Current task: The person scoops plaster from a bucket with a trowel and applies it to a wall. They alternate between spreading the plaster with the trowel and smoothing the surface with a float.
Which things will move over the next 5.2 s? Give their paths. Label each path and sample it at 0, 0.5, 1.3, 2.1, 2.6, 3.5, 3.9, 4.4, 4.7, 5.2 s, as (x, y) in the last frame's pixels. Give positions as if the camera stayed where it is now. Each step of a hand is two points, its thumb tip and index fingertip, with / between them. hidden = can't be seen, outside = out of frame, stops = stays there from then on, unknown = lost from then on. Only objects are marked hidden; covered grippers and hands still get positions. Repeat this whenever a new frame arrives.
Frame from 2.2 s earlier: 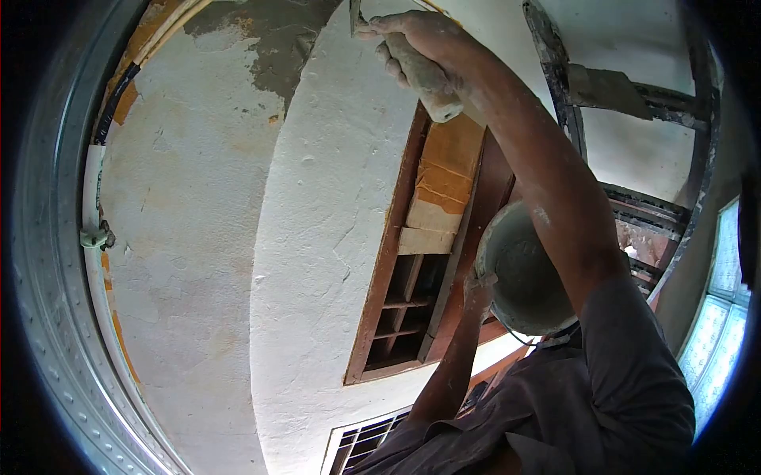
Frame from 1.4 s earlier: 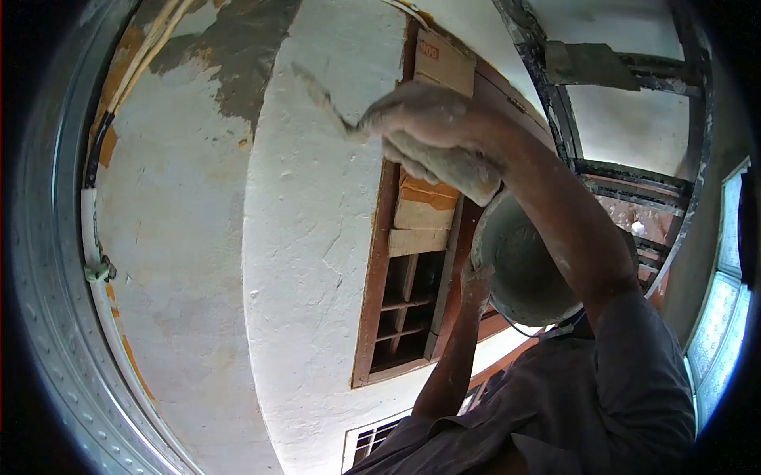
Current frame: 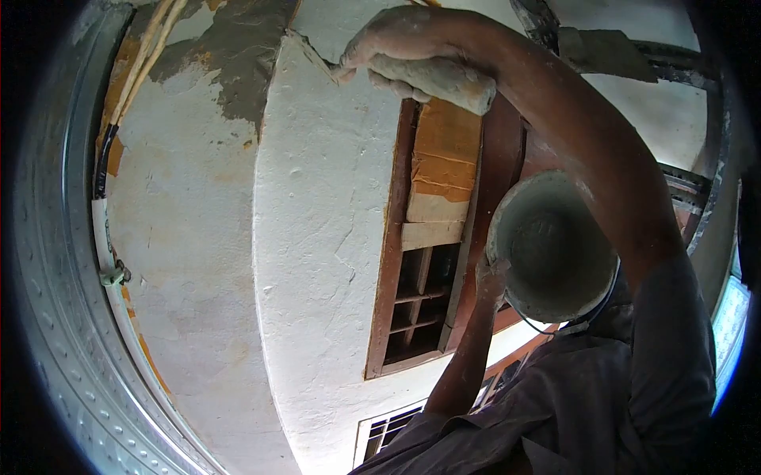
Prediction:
pointed plastering trowel: (371, 67) (341, 202) (551, 203) (642, 269) (620, 257) (275, 163) (240, 177) (258, 217) (241, 193) (294, 303)
round plaster bucket: (552, 247) (548, 259) (548, 257) (544, 256) (541, 264) (543, 259) (543, 256) (544, 256) (558, 240) (552, 241)
right hand: (351, 64)/(346, 73) (338, 167)/(339, 170) (608, 199)/(591, 181) (659, 274)/(651, 263) (644, 263)/(639, 261) (352, 128)/(334, 109) (329, 137)/(303, 119) (329, 171)/(315, 147) (268, 155)/(265, 127) (316, 274)/(303, 249)

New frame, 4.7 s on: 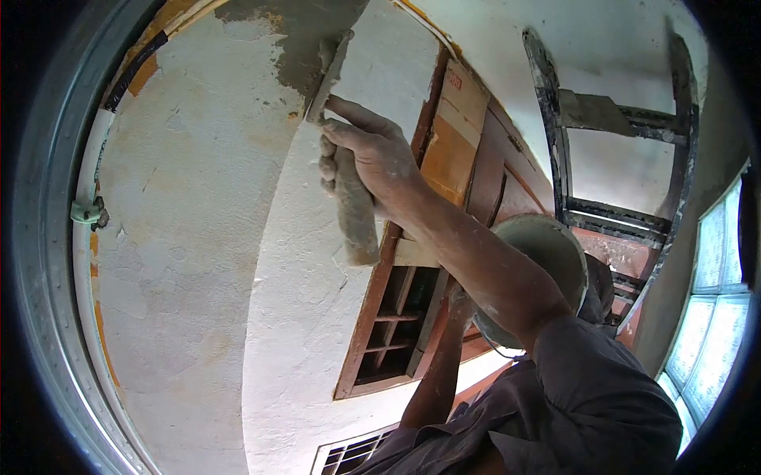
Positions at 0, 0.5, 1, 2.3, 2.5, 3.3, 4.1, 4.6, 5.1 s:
pointed plastering trowel: (333, 137) (375, 259) (396, 83) (610, 288) stops
round plaster bucket: (533, 271) (524, 273) (519, 286) (538, 275) (566, 271) (629, 225) (623, 208) stops
green rectangular float: (592, 113) (592, 113) (592, 113) (592, 113) (592, 113) (600, 109) (523, 198) (528, 187) (494, 223)
left hand: (477, 286)/(470, 270) (475, 286)/(467, 271) (478, 284)/(468, 270) (491, 277)/(491, 256) (505, 273)/(512, 248) (563, 101)/(575, 109) (492, 252)/(499, 225) (502, 266)/(509, 230) (476, 264)/(472, 237)
right hand: (329, 126)/(320, 103) (341, 260)/(323, 236) (399, 94)/(392, 71) (600, 257)/(599, 244) (644, 243)/(641, 228) (681, 248)/(678, 247) (694, 218)/(701, 205) (553, 266)/(549, 256) (526, 304)/(512, 265)

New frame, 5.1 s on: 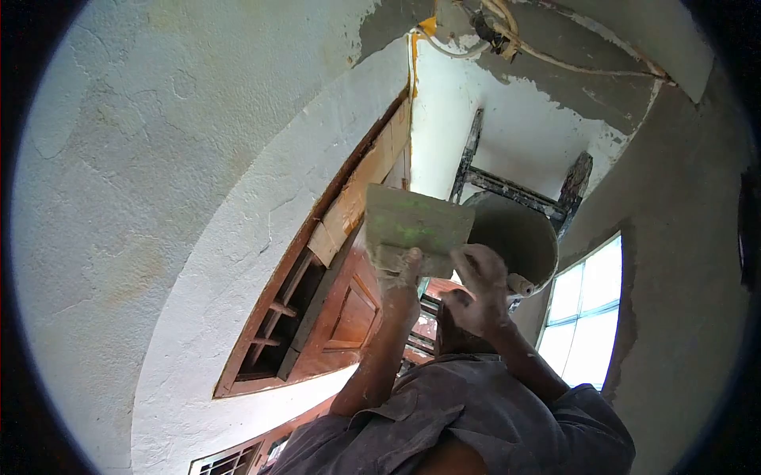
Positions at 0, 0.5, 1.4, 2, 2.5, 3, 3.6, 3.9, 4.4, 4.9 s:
green rectangular float: (416, 230) (457, 67) (421, 23) (418, 48) (457, 48) (445, 23) (373, 71) (472, 101) (440, 62) (429, 61)
left hand: (417, 252)/(403, 234) (389, 216)/(348, 171) (269, 185)/(257, 162) (257, 194)/(253, 171) (245, 177)/(254, 159) (255, 168)/(255, 146) (252, 171)/(256, 138) (275, 160)/(280, 122) (276, 153)/(272, 125) (273, 156)/(261, 126)
right hand: (452, 290)/(458, 251) (450, 116)/(467, 93) (415, 61)/(426, 38) (410, 98)/(423, 73) (440, 82)/(454, 71) (427, 46)/(440, 41) (391, 126)/(401, 80) (444, 120)/(458, 106) (416, 53)/(432, 53) (399, 53)/(413, 52)

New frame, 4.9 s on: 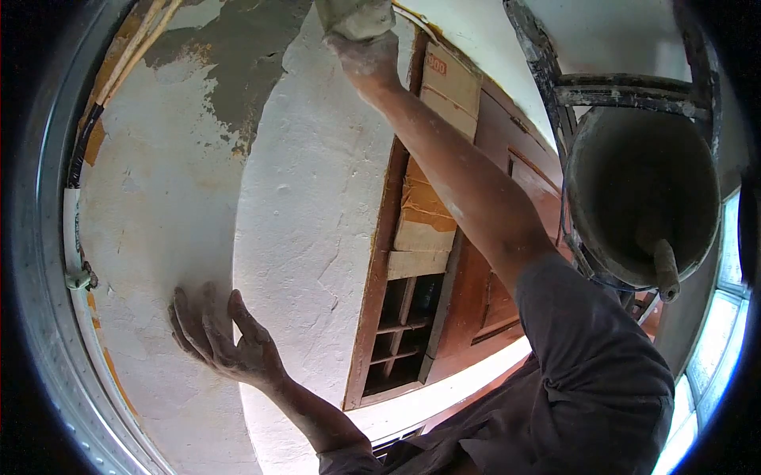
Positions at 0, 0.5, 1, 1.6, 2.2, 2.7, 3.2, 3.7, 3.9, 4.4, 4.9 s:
green rectangular float: (354, 15) (340, 45) (322, 95) (318, 205) (189, 190) outside (239, 77) (252, 86) (250, 54) (226, 89) (354, 103)
left hand: (234, 293)/(209, 286) (232, 294)/(210, 288) (232, 293)/(209, 288) (233, 293)/(211, 287) (226, 300)/(204, 294) (228, 299)/(216, 295) stops
right hand: (325, 39)/(341, 19) (313, 93)/(326, 65) (302, 166)/(310, 134) (319, 273)/(315, 229) (235, 212)/(200, 192) (366, 29)/(381, 3) (266, 126)/(273, 86) (290, 148)/(293, 101) (289, 107)/(292, 69) (265, 135)/(232, 94) (355, 126)/(369, 97)

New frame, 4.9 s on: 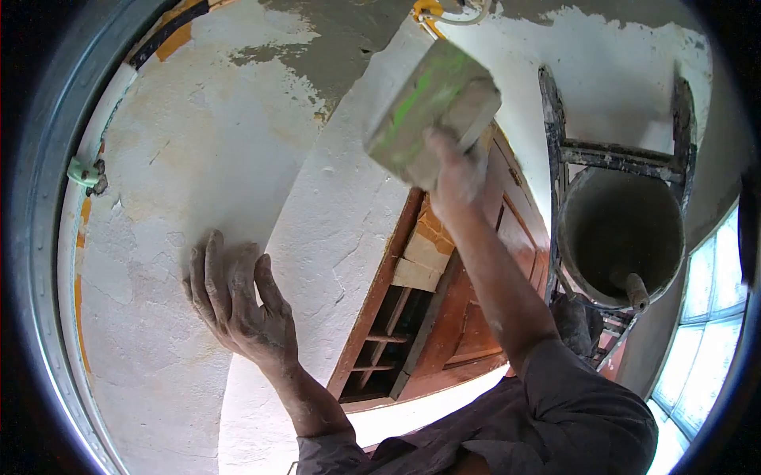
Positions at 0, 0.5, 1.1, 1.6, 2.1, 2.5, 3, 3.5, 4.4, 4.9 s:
green rectangular float: (432, 114) (455, 38) (428, 61) (404, 108) (360, 71) (238, 189) (444, 81) (415, 73) (409, 35) (317, 87)
right hand: (431, 132)/(440, 114) (419, 47)/(444, 34) (391, 91)/(401, 75) (363, 161)/(377, 136) (384, 129)/(393, 85) (285, 214)/(250, 178) (427, 104)/(440, 84) (408, 78)/(408, 65) (403, 68)/(421, 50) (316, 128)/(321, 79)

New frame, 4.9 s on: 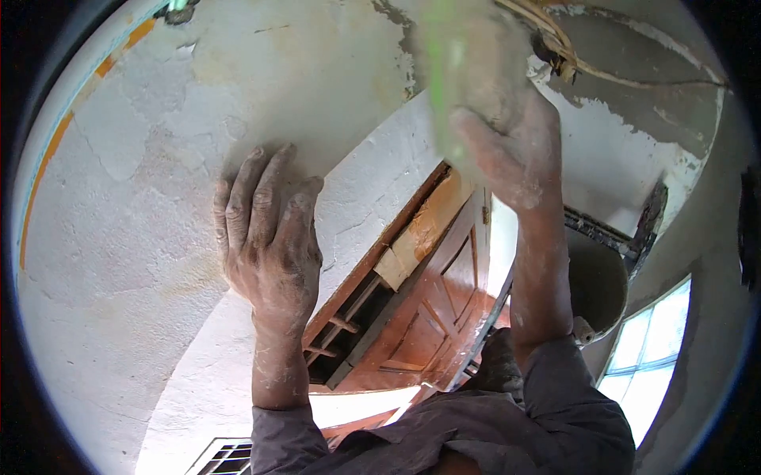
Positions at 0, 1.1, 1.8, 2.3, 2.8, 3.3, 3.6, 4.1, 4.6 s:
green rectangular float: (473, 77) (470, 35) (502, 39) (479, 42) (475, 90) (499, 125) (499, 114) (472, 78) (468, 89)
left hand: (312, 195)/(309, 184) (311, 201)/(312, 188) (308, 203)/(315, 190) (308, 198)/(311, 188) (311, 198)/(313, 189) (320, 193)/(315, 180) (328, 184)/(321, 180) stops
right hand: (463, 105)/(469, 73) (462, 81)/(482, 54) (490, 66)/(499, 52) (469, 84)/(486, 60) (469, 141)/(491, 98) (480, 160)/(493, 138) (505, 114)/(502, 106) (516, 56)/(508, 60) (491, 72)/(484, 70)

